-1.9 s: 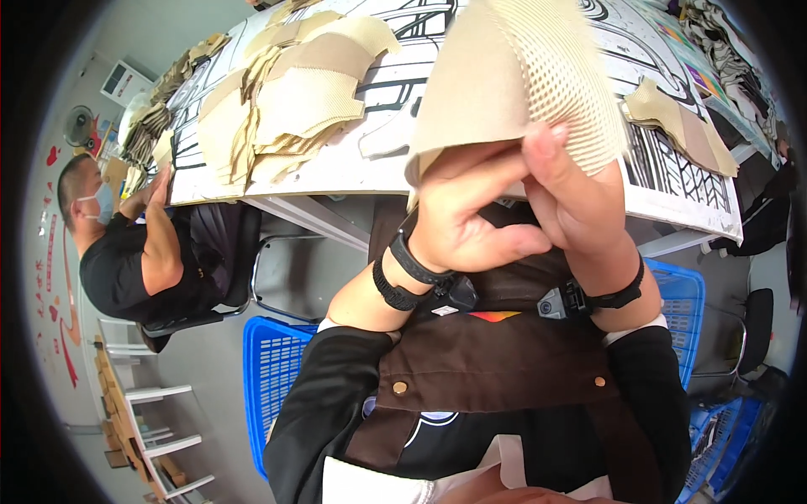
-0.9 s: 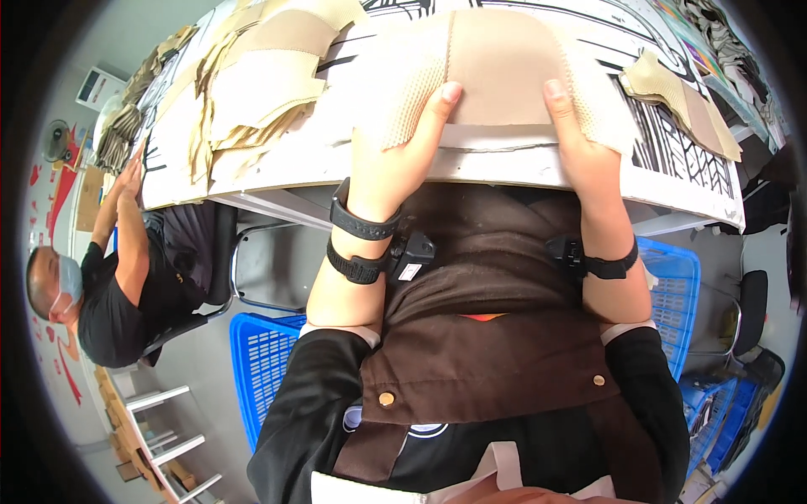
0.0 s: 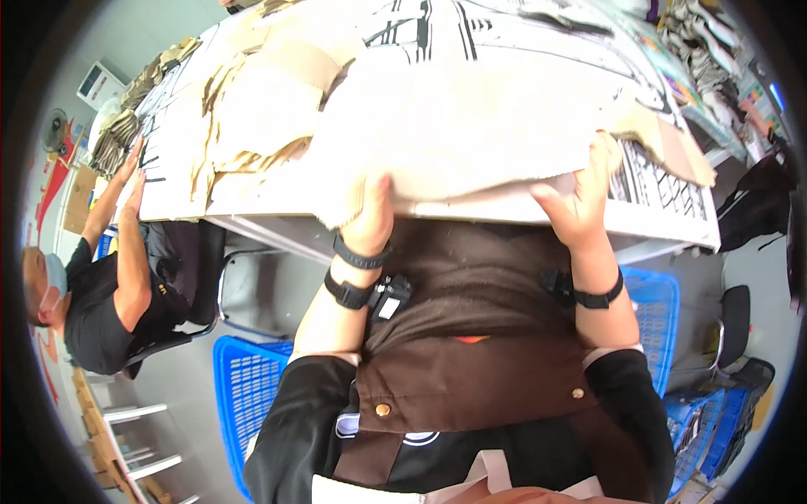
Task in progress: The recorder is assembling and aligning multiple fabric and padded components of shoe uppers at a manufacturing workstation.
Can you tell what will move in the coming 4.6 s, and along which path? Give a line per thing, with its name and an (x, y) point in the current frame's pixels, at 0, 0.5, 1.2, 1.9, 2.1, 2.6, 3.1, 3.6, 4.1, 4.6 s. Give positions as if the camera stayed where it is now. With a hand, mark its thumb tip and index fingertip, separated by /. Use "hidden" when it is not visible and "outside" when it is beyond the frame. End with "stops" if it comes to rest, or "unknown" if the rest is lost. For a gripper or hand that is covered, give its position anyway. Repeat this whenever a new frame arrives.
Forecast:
beige mesh panel with tan center: (460, 126) (243, 249) (193, 249) (141, 328) (132, 330) (166, 268) (506, 108) (474, 119) (469, 136) (470, 141)
white shoe piece with black padded collar: (565, 20) (557, 8) (577, 2) (233, 68) (137, 156) (94, 217) hidden hidden hidden hidden
left hand: (376, 178)/(379, 157) (232, 311)/(204, 225) (230, 281)/(200, 212) (153, 329)/(128, 262) (142, 311)/(123, 243) (193, 262)/(190, 182) (481, 153)/(478, 126) (431, 144)/(421, 131) (440, 153)/(424, 133) (439, 149)/(425, 130)
right hand: (530, 173)/(560, 131) (596, 28)/(597, 28) (590, 12)/(596, 11) outside (152, 108)/(127, 79) (498, 367)/(424, 314) (538, 174)/(552, 124) (517, 144)/(527, 127) (503, 157)/(513, 140) (500, 156)/(512, 141)

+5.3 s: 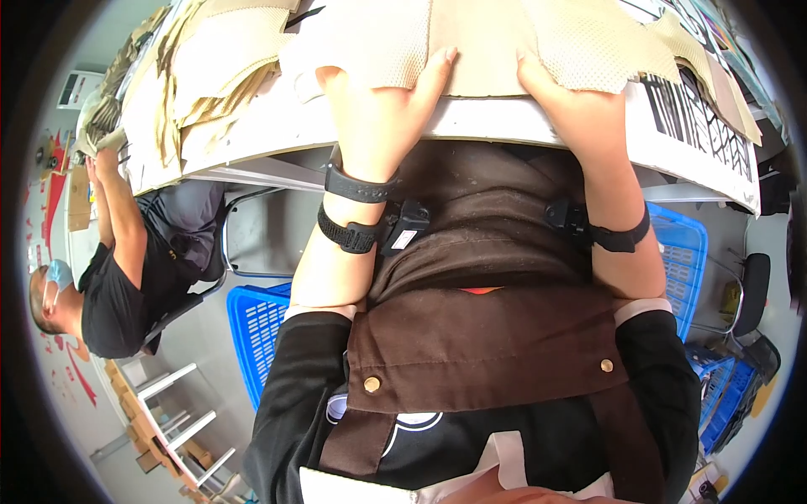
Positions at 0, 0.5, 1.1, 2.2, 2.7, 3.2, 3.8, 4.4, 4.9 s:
beige mesh panel with tan center: (482, 45) (484, 45) (484, 46) (481, 48) (481, 47) (487, 45) (482, 44) (473, 45) (465, 44)
left hand: (451, 47)/(430, 24) (448, 50)/(428, 29) (461, 61)/(437, 30) (450, 61)/(424, 32) (451, 64)/(425, 34) (461, 71)/(433, 50) (424, 58)/(412, 46) (417, 68)/(397, 48) (400, 96)/(387, 82)
right hand: (519, 62)/(535, 41) (520, 64)/(531, 43) (520, 62)/(531, 42) (520, 68)/(536, 52) (516, 76)/(547, 80) (491, 131)/(505, 102) (488, 125)/(471, 84) (477, 126)/(460, 90) (475, 126)/(448, 96)

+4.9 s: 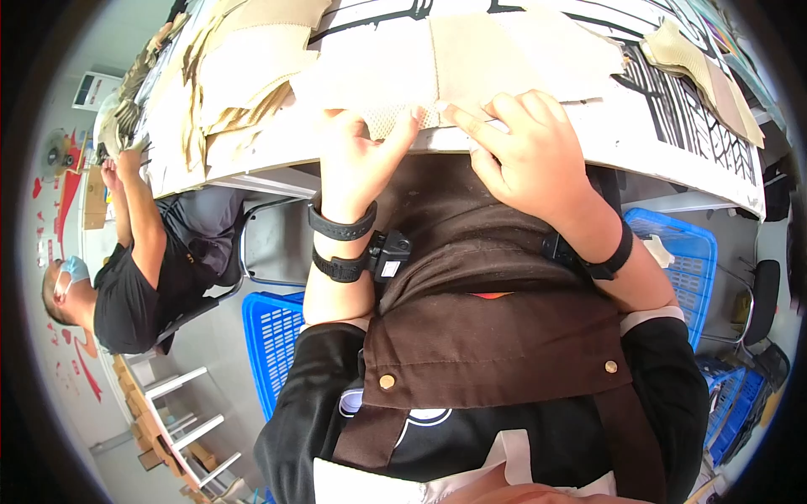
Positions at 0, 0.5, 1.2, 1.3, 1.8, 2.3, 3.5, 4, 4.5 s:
beige mesh panel with tan center: (474, 63) (470, 68) (466, 67) (465, 65) (475, 50) (476, 53) (466, 53) (473, 50) (484, 50)
left hand: (415, 112)/(403, 99) (395, 119)/(380, 126) (397, 135)/(366, 153) (392, 136)/(364, 148) (493, 124)/(494, 75) (528, 115)/(508, 73) (531, 113)/(512, 80) (539, 125)/(545, 90) (530, 123)/(552, 105)
right hand: (486, 141)/(460, 113) (478, 145)/(459, 123) (456, 152)/(440, 127) (455, 151)/(441, 128) (597, 117)/(604, 99) (595, 52)/(604, 69) (559, 48)/(572, 41) (583, 66)/(590, 68) (593, 95)/(607, 101)

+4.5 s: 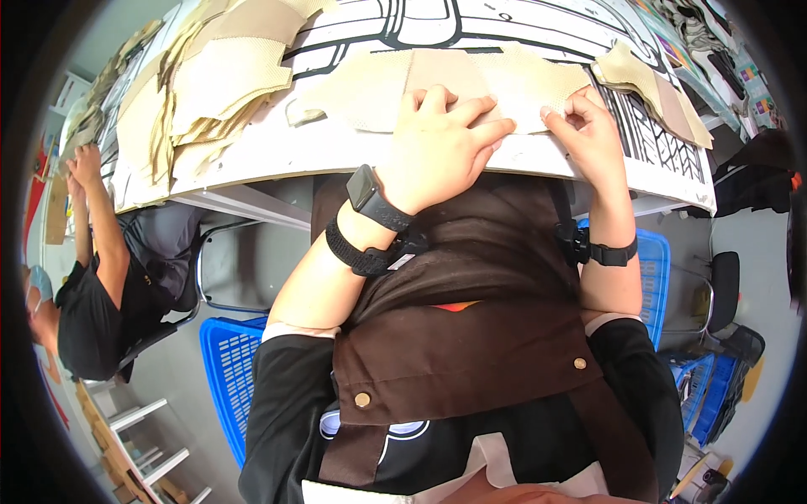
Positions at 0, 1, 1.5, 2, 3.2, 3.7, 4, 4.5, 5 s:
beige mesh panel with tan center: (448, 73) (441, 91) (433, 73) (451, 139) (411, 185) (423, 176) (360, 187) (384, 261) (398, 161)
white shoe piece with black padded collar: hidden hidden hidden (424, 60) (423, 103) (414, 102) (360, 131) (385, 229) (414, 79)
left hand: (488, 141)/(508, 124) (424, 141)/(407, 149) (379, 92)/(368, 75) (392, 173)/(376, 136) (322, 197)/(285, 157) (352, 192)/(319, 156) (253, 229)/(212, 184) (232, 321)/(258, 238) (292, 167)/(248, 136)
right hand: (546, 114)/(559, 119) (475, 124)/(485, 83) (431, 127)/(426, 87) (397, 107)/(400, 47) (371, 170)/(401, 82) (445, 64)/(433, 41) (561, 194)/(593, 57) (530, 256)/(526, 206) (605, 121)/(553, 88)

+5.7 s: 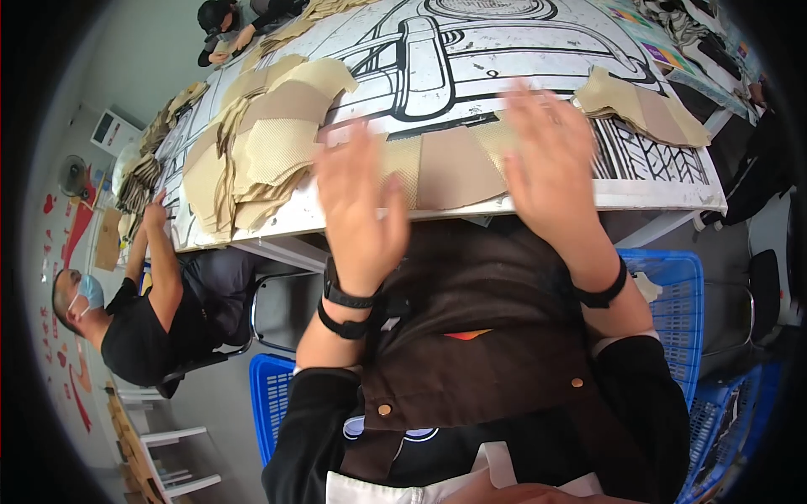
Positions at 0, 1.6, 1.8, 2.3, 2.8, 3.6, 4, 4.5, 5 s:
beige mesh panel with tan center: (456, 169) (538, 157) (569, 165) (645, 194) (566, 223) (562, 221) (551, 232) (565, 214) (542, 239)
white shoe piece with black padded collar: (448, 126) (542, 114) (574, 104) (650, 172) (582, 209) (549, 180) (545, 180) (539, 164) (561, 198)
left hand: (393, 180)/(376, 126) (393, 139)/(386, 111) (440, 131)/(438, 111) (529, 146)/(575, 129) (485, 209)/(531, 192) (498, 222)/(507, 235) (507, 249)/(514, 273) (518, 206)/(541, 207) (498, 166)/(522, 161)
right hand: (512, 146)/(526, 86) (635, 175)/(636, 156) (663, 178)/(662, 151) (712, 215)/(734, 188) (596, 228)/(606, 191) (592, 214)/(596, 180) (586, 195)/(591, 175) (572, 179)/(576, 160) (577, 209)/(573, 184)

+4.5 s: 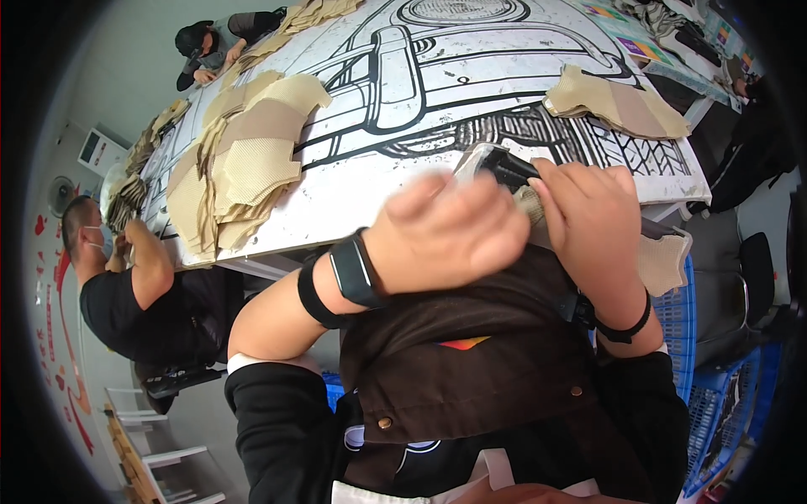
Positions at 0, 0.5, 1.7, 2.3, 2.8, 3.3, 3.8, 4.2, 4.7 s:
beige mesh panel with tan center: (535, 217) (509, 242) (476, 158) (481, 172) (456, 174) (469, 159) (465, 157) (475, 164) (476, 162)
white shoe piece with black padded collar: (507, 169) (527, 201) (439, 147) (446, 146) (393, 197) (453, 133) stops
left hand: (485, 212)/(506, 211) (461, 174)/(481, 168) (376, 215)/(372, 154) (372, 226)/(362, 215) (370, 223)/(354, 212) (338, 201)/(335, 192) (405, 162)/(390, 175) (397, 158)/(386, 163) (400, 157)/(387, 145)
right hand: (539, 181)/(542, 162) (543, 211)/(538, 186) (447, 235)/(429, 171) (389, 218)/(389, 211) (454, 142)/(451, 146) (496, 134)/(491, 136) (450, 183)/(442, 185) (456, 224)/(438, 221) (453, 226)/(439, 223)

